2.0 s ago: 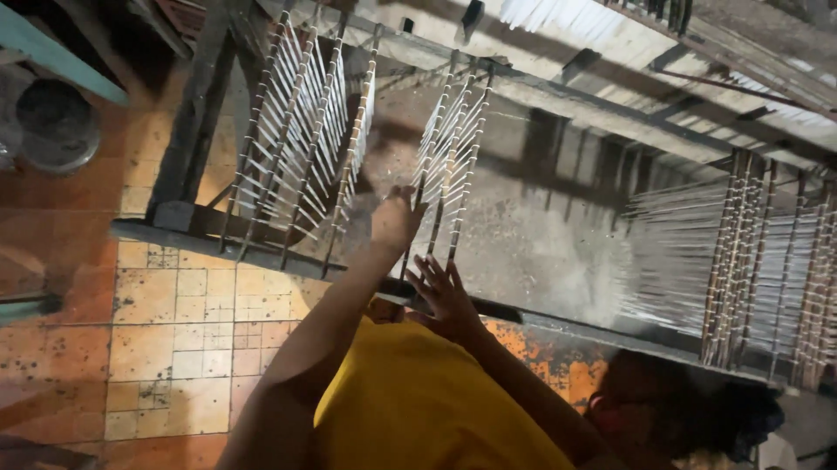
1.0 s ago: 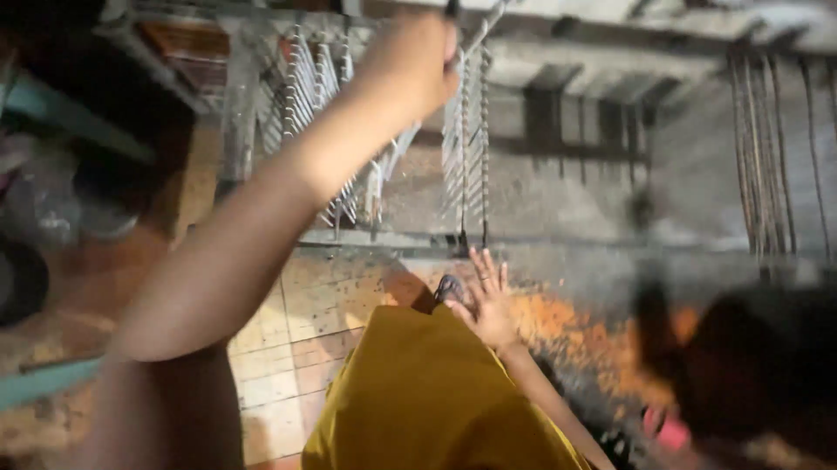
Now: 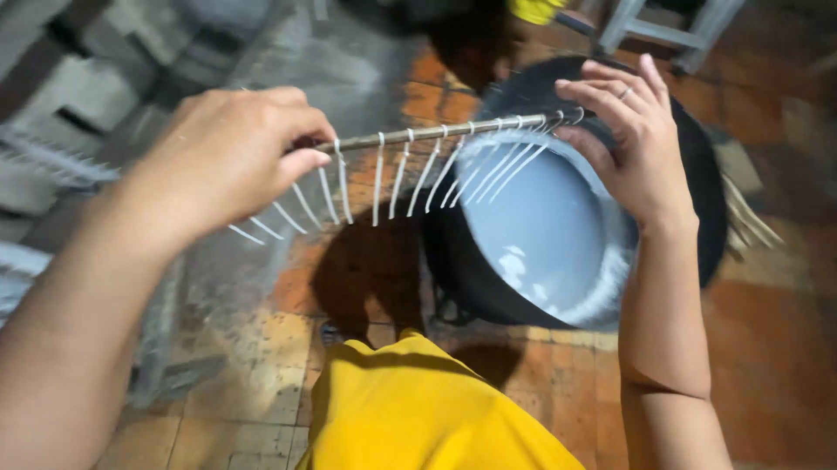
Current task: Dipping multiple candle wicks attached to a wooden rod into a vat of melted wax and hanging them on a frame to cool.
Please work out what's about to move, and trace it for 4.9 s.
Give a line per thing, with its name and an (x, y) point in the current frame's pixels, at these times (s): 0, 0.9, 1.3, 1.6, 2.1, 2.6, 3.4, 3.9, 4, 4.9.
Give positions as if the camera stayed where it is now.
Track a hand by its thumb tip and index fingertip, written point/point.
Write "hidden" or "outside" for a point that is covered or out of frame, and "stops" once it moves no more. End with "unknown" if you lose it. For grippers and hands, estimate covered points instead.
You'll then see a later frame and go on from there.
wooden rod with hanging candle wicks: (386, 144) (741, 190) (599, 152) (546, 180) (524, 205) (522, 209) (669, 135) (708, 115) (705, 117) (613, 130)
left hand: (324, 163)/(327, 145) (681, 182)/(681, 169) (567, 142)/(564, 140) (516, 175)/(515, 178) (499, 203)/(499, 206) (496, 209)/(496, 213) (630, 139)/(623, 131) (684, 125)/(673, 112) (685, 125)/(673, 116) (575, 134)/(571, 128)
right hand: (554, 132)/(558, 95) (834, 241)/outside (662, 180)/(661, 184) (598, 197)/(595, 199) (565, 227)/(571, 223) (570, 223)/(575, 222) (743, 164)/(742, 156) (790, 148)/(786, 136) (788, 148)/(784, 137) (663, 147)/(672, 142)

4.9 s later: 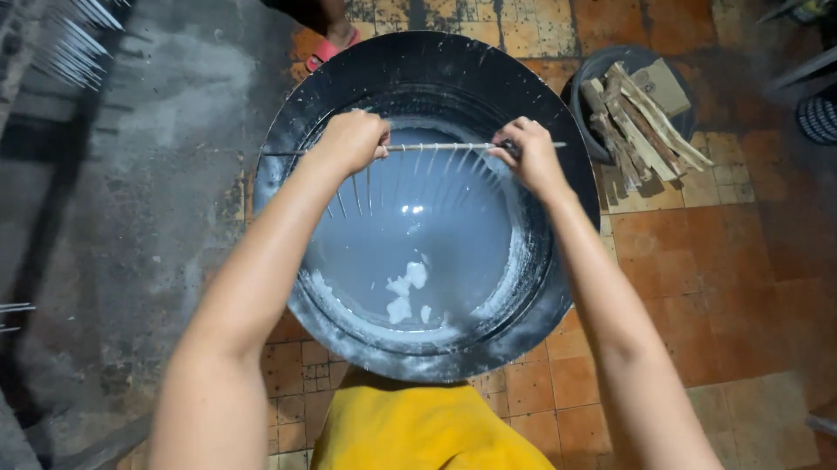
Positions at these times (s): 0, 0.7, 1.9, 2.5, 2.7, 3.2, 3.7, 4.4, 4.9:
wooden rod with hanging candle wicks: (415, 150) (397, 219) (406, 128) (427, 134) (423, 149) (398, 170) (413, 155) (403, 224) (402, 210)
left hand: (383, 156)/(377, 150) (370, 221)/(372, 221) (370, 141)/(362, 131) (260, 149)/(251, 89) (265, 167)/(266, 142) (355, 191)/(364, 148) (378, 158)/(373, 154) (375, 227)/(375, 225) (372, 213)/(372, 211)
right hand: (486, 154)/(496, 145) (440, 223)/(443, 219) (522, 131)/(533, 121) (570, 141)/(582, 124) (567, 152)/(578, 137) (554, 174)/(564, 164) (479, 159)/(487, 152) (443, 229)/(446, 225) (446, 214)/(448, 210)

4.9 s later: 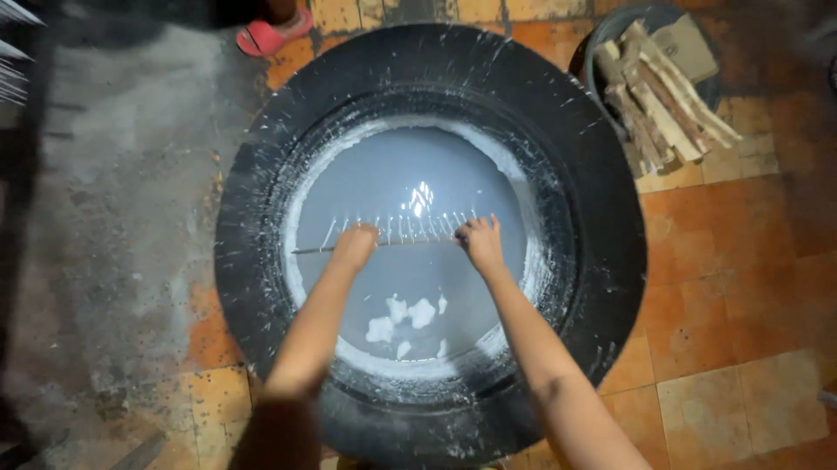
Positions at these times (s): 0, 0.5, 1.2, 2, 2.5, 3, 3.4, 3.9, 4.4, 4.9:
wooden rod with hanging candle wicks: (405, 242) (420, 250) (467, 396) (467, 358) (423, 198) (399, 242) (398, 247) (413, 213) (445, 285) (474, 311)
left hand: (371, 246)/(370, 245) (362, 263)/(350, 254) (457, 408)/(436, 385) (410, 353)/(405, 334) (386, 204)/(381, 199) (383, 247)/(381, 246) (382, 251)/(379, 249) (387, 214)/(379, 214) (397, 311)/(376, 264) (410, 339)/(391, 287)
right hand: (456, 243)/(459, 238) (532, 251)/(539, 244) (653, 396)/(670, 391) (642, 374)/(625, 356) (478, 201)/(485, 194) (444, 242)/(450, 238) (443, 246)/(447, 242) (484, 216)/(488, 210) (608, 278)/(618, 268) (649, 315)/(659, 298)

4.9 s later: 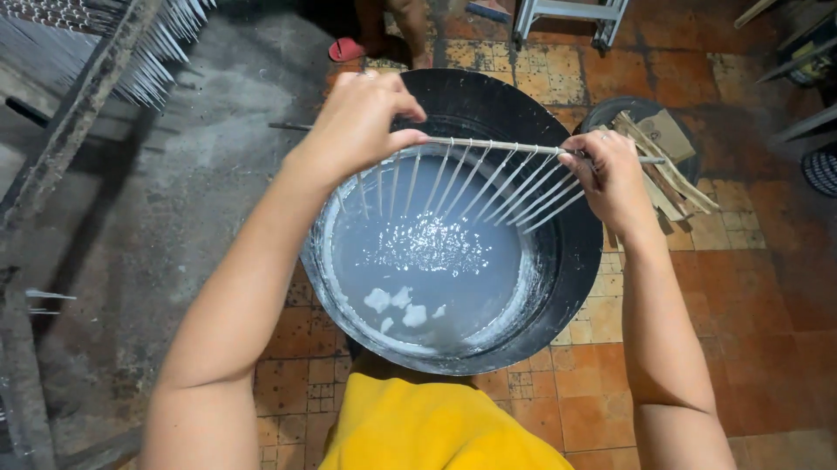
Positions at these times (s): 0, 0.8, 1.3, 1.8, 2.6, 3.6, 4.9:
wooden rod with hanging candle wicks: (464, 146) (464, 144) (471, 157) (448, 175) (417, 245) (461, 171) (472, 172)
left hand: (430, 145)/(424, 122) (337, 139)/(336, 127) (418, 160)/(418, 150) (399, 175)/(394, 174) (391, 246)/(388, 244) (409, 177)/(402, 173) (426, 166)/(427, 155)
right hand: (558, 160)/(565, 154) (574, 159)/(577, 153) (568, 170)/(570, 164) (487, 179)/(491, 175) (454, 249)/(459, 246) (543, 177)/(547, 170) (571, 179)/(575, 173)

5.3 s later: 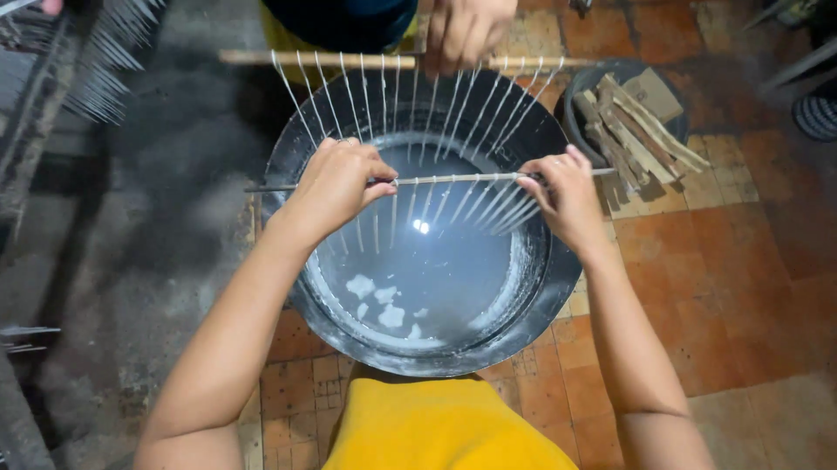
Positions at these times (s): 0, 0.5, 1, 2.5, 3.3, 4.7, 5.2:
wooden rod with hanging candle wicks: (438, 183) (413, 224) (411, 257) (450, 206) (468, 233) (454, 288) (432, 249)
left hand: (393, 192)/(390, 184) (386, 232)/(385, 229) (387, 257)/(386, 257) (471, 210)/(459, 198) (486, 234)/(471, 221) (405, 302)/(395, 301) (396, 256)/(391, 255)
right hand: (519, 184)/(522, 175) (461, 223)/(466, 220) (452, 261)/(454, 257) (557, 199)/(557, 192) (576, 222)/(576, 212) (521, 284)/(522, 279) (486, 244)/(492, 240)

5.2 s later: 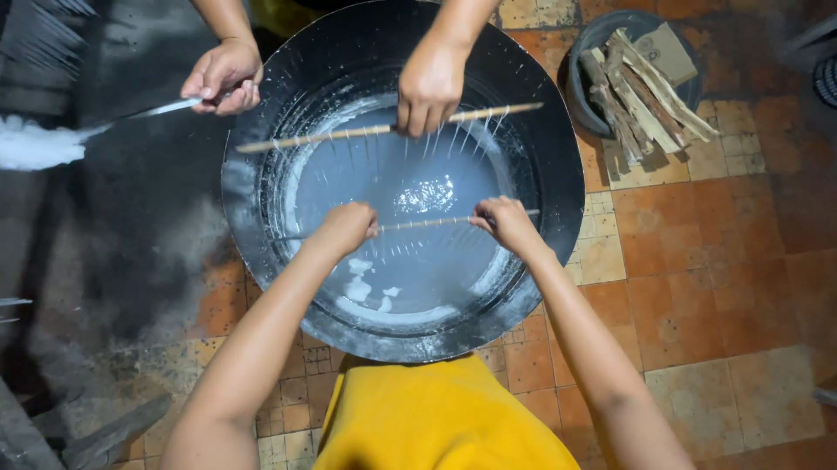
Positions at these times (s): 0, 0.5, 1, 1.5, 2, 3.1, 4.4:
wooden rod with hanging candle wicks: (412, 227) (410, 224) (409, 238) (401, 211) (408, 185) (423, 154) (405, 190)
left hand: (374, 234)/(368, 233) (373, 227)/(376, 227) (381, 236)/(381, 237) (371, 215)/(369, 214) (353, 206)/(341, 198) (400, 160)/(393, 153) (392, 194)/(389, 192)
right hand: (469, 223)/(476, 219) (456, 226)/(460, 222) (453, 241)/(457, 238) (458, 205)/(464, 201) (513, 171)/(518, 158) (484, 151)/(491, 145) (451, 189)/(460, 188)

